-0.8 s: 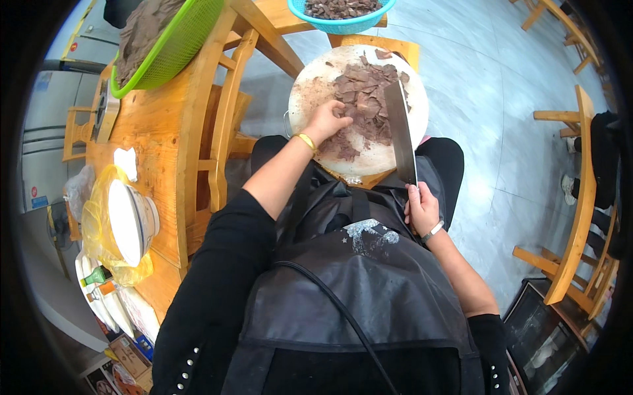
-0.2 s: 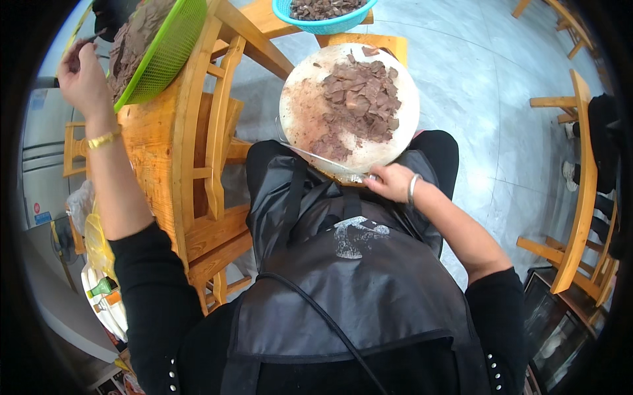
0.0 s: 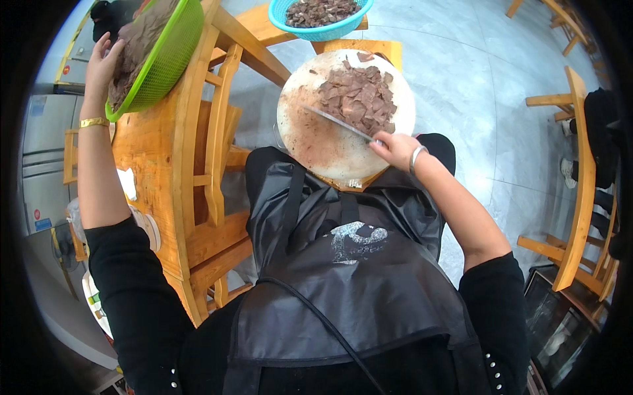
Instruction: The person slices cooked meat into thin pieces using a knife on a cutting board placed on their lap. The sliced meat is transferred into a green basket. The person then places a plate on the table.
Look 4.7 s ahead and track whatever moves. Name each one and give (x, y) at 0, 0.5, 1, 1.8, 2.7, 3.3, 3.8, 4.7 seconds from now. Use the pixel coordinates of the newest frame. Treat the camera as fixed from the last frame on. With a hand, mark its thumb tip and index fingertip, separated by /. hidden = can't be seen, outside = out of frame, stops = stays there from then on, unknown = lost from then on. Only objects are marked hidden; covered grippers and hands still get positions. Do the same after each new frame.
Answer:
steel cleaver: (343, 125) (356, 143) (363, 68) (330, 121) (345, 125) (366, 122) (337, 136) (335, 146)
knotted grey plastic bag of food: (74, 212) (74, 212) (74, 212) (74, 212) (74, 212) (74, 212) (83, 208) (91, 201)
yellow plastic bag: (105, 239) (105, 239) (105, 239) (105, 239) (136, 234) (147, 212) (166, 214) (171, 211)
left hand: (117, 37)/(110, 32) (192, 99)/(193, 77) (166, 164)/(162, 147) (88, 218)/(80, 213) (121, 212)/(110, 204) (88, 207)/(92, 208) (92, 208)/(81, 203) (98, 212)/(91, 208)
right hand: (373, 146)/(379, 145) (397, 155)/(400, 152) (398, 99)/(400, 106) (374, 144)/(377, 149) (388, 146)/(400, 150) (409, 149)/(422, 150) (382, 168)/(401, 168) (378, 181)/(397, 182)

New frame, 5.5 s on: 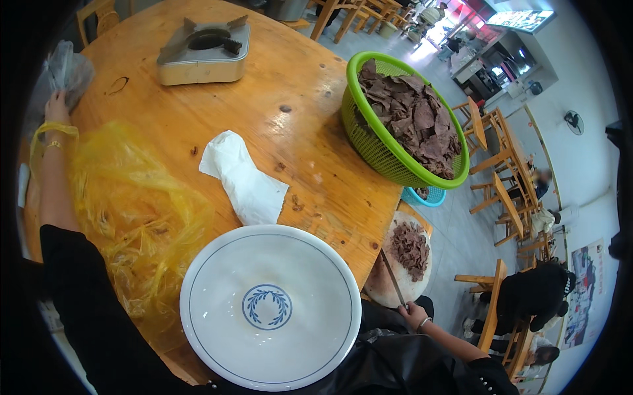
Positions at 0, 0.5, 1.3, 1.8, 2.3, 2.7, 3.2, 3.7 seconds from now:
knotted grey plastic bag of food: (63, 77) (61, 79) (56, 84) (56, 84) (56, 68) (61, 87) (67, 75) (166, 42)
yellow plastic bag: (133, 222) (132, 217) (126, 200) (114, 212) stops
right hand: (398, 308)/(405, 311) (397, 308)/(403, 307) (397, 302)/(403, 295) (437, 230)/(434, 221) (448, 173)/(442, 173) (456, 189)/(453, 186) (456, 190)/(453, 185) (444, 178)/(442, 175)

